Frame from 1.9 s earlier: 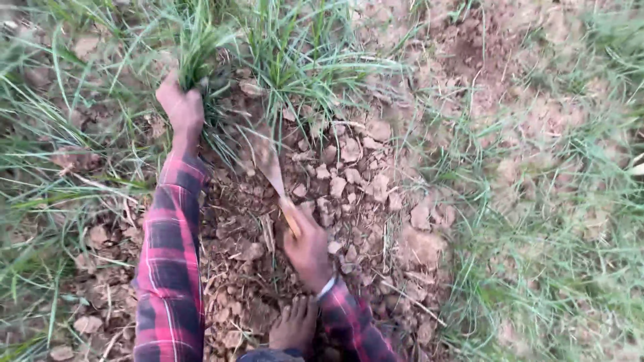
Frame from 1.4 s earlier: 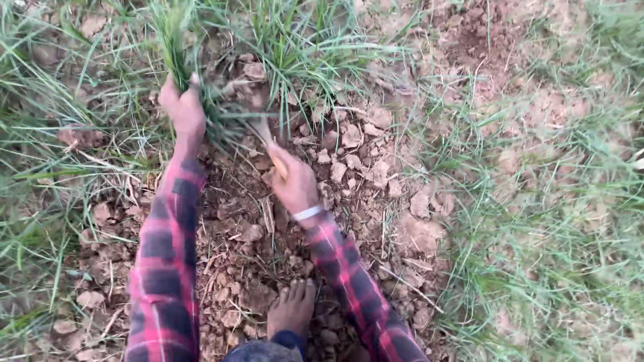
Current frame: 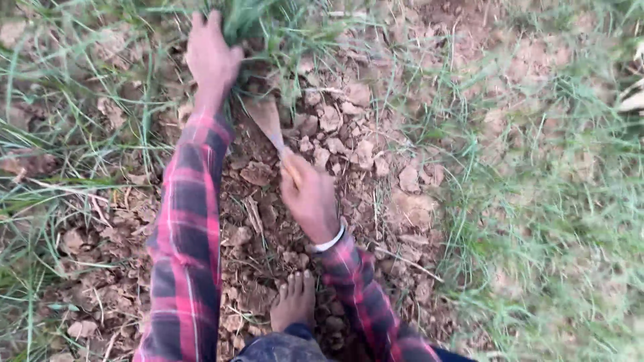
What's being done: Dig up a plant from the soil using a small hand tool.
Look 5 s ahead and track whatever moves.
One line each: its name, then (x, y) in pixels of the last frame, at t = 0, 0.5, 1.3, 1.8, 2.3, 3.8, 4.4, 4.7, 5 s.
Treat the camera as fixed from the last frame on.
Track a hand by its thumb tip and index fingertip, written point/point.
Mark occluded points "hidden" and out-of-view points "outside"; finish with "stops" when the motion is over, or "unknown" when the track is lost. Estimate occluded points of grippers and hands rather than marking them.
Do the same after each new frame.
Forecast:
small hand trowel with wooden handle: (278, 141) (291, 159) (287, 169) (284, 145) (274, 156) (268, 135) (260, 136) (288, 176) (257, 148)
large clump of green grass: (241, 22) (269, 58) (224, 37) (213, 32) (230, 27) (199, 61) (186, 58) (193, 65) (183, 69)
left hand: (243, 48)/(215, 18) (266, 85)/(247, 53) (234, 51)/(221, 40) (217, 41)/(200, 24) (230, 35)/(222, 19) (209, 61)/(205, 59) (197, 60)/(186, 59) (202, 69)/(195, 66) (196, 73)/(185, 71)
right hand: (285, 173)/(286, 154) (294, 182)/(297, 165) (294, 202)/(294, 183) (294, 166)/(296, 163) (282, 192)/(282, 185) (270, 139)/(275, 119) (264, 144)/(267, 124) (293, 194)/(296, 178) (261, 152)/(259, 135)

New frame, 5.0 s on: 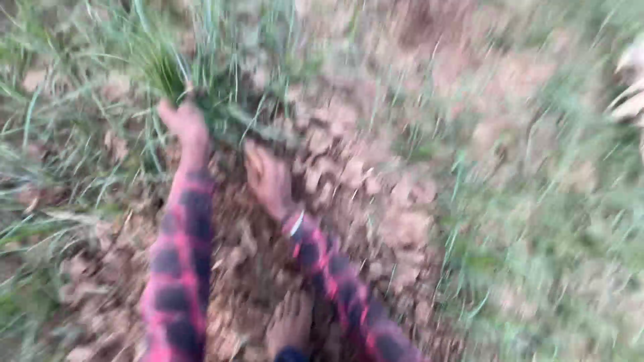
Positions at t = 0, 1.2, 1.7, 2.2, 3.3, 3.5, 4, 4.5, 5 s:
small hand trowel with wooden handle: (251, 153) (252, 142) (246, 133) (254, 146) (278, 176) (282, 186) (282, 179) (280, 175) (290, 182)
large clump of green grass: (183, 82) (186, 94) (187, 90) (228, 90) (176, 194) (178, 205) (170, 204) (102, 241) hidden
left hand: (195, 85)/(185, 85) (194, 96)/(189, 96) (192, 91)/(184, 89) (216, 82)/(209, 82) (302, 304)/(299, 284) (186, 219)/(186, 206) (164, 207)/(166, 198) (298, 292)/(291, 274) (305, 310)/(306, 282)
right hand: (255, 157)/(253, 141) (251, 152)/(251, 130) (244, 143)/(245, 130) (254, 161)/(256, 144) (285, 199)/(284, 184) (288, 205)/(289, 191) (290, 201)/(288, 188) (288, 199)/(288, 187) (295, 203)/(298, 188)

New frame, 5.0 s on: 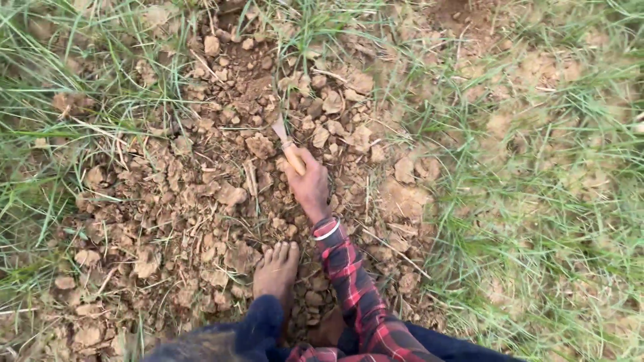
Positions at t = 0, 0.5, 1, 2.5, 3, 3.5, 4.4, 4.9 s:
small hand trowel with wooden handle: (286, 143) (321, 146) (357, 150) (323, 85) (319, 101) (388, 129) (364, 57) (374, 104)
smaller bunch of green grass: (305, 35) (305, 35) (305, 35) (306, 12) (314, 1) (316, 8) outside outside
left hand: (287, 268)/(291, 243) (290, 272)/(291, 248) (264, 193)/(257, 177) (297, 24)/(294, 21) (303, 0)/outside (328, 35)/outside outside outside
right hand: (288, 164)/(293, 149) (335, 164)/(335, 146) (373, 161)/(373, 148) (328, 116)/(329, 101) (326, 129)/(331, 113) (400, 151)/(402, 136) (358, 85)/(371, 69) (386, 109)/(386, 101)

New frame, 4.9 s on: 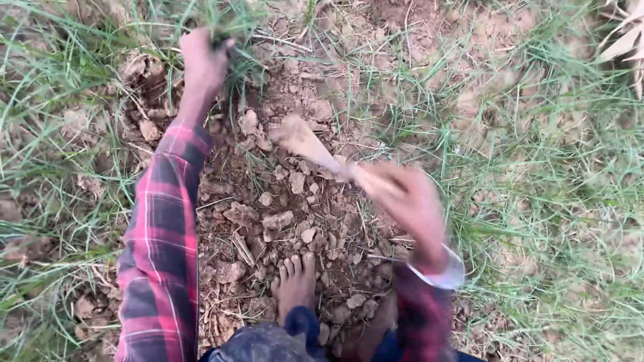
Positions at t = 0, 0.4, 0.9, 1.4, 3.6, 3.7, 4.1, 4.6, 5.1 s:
small hand trowel with wooden handle: (337, 167) (284, 154) (242, 127) (271, 142) (258, 153) (285, 174) (220, 124) (272, 159) (262, 157)
smaller bunch of green grass: (229, 42) (225, 53) (230, 50) (215, 58) hidden (160, 104) (100, 96) (168, 63) (93, 56)
left hand: (235, 40)/(235, 39) (230, 52)/(220, 42) (228, 44)/(223, 37) (203, 56)/(206, 55) unknown
right hand: (350, 171)/(348, 159) (298, 176)/(298, 156) (247, 148)/(247, 121) (284, 171)/(286, 152) (273, 180)/(274, 161) (302, 206)/(303, 184) (223, 145)/(219, 117) (277, 180)/(279, 157) (277, 182)/(277, 159)

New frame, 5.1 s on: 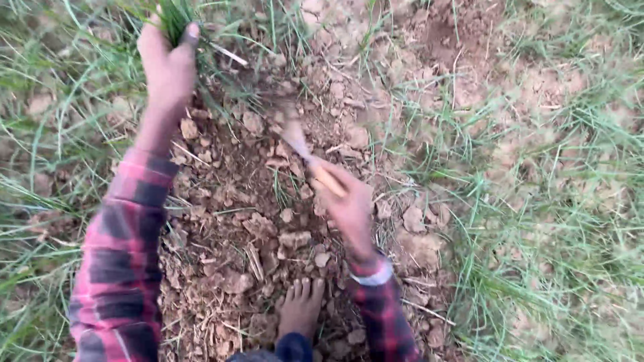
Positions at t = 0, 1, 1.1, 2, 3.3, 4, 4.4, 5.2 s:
small hand trowel with wooden handle: (306, 156) (300, 71) (299, 70) (311, 109) (404, 138) (340, 68) (344, 84) (339, 159)
smaller bunch of green grass: (183, 30) (254, 21) outside (252, 88) (249, 72) outside (302, 4) (234, 62)
left hand: (195, 34)/(188, 28) (256, 45)/(232, 30) (272, 35)/outside (230, 105)/(233, 87) (258, 74)/(258, 65) (318, 18)/(315, 3) (295, 17)/(294, 10) (240, 53)/(243, 64)
right hand: (316, 182)/(320, 160) (300, 95)/(309, 78) (302, 83)/(307, 74) (309, 132)/(311, 119) (416, 160)/(414, 138) (342, 90)/(344, 83) (340, 112)/(345, 100) (341, 184)/(344, 172)

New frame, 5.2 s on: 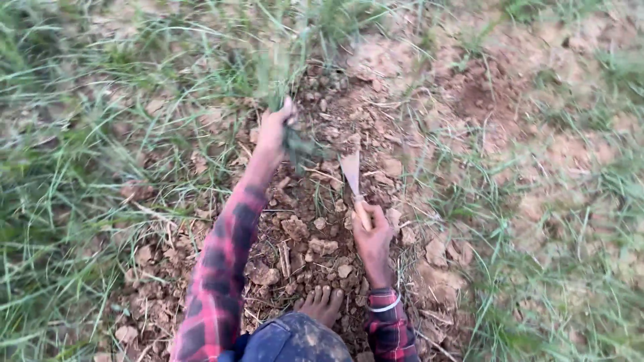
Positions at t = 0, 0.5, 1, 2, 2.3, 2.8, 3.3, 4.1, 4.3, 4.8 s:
small hand trowel with wooden handle: (356, 193) (355, 198) (356, 203) (354, 143) (350, 137) (336, 95) (334, 103) (338, 123) (339, 128) (358, 125)
smaller bunch of green grass: (284, 106) (221, 172) (210, 177) (320, 156) (300, 168) (236, 174) (174, 342) hidden hidden hidden
left hand: (289, 100)/(290, 108) (235, 175)/(228, 180) (214, 176)/(219, 184) (301, 162)/(307, 148) (282, 179)/(287, 160) (255, 172)/(245, 169) (309, 287)/(295, 270) (320, 255)/(323, 252) (356, 287)/(358, 274) (321, 212)/(321, 205)
right hand: (355, 215)/(360, 205) (355, 220)/(359, 210) (357, 224)/(360, 214) (371, 149)/(361, 141) (370, 133)/(369, 130) (356, 89)/(350, 91) (314, 81)/(319, 79) (305, 86)/(310, 85) (314, 102)/(317, 96) (384, 129)/(385, 129)

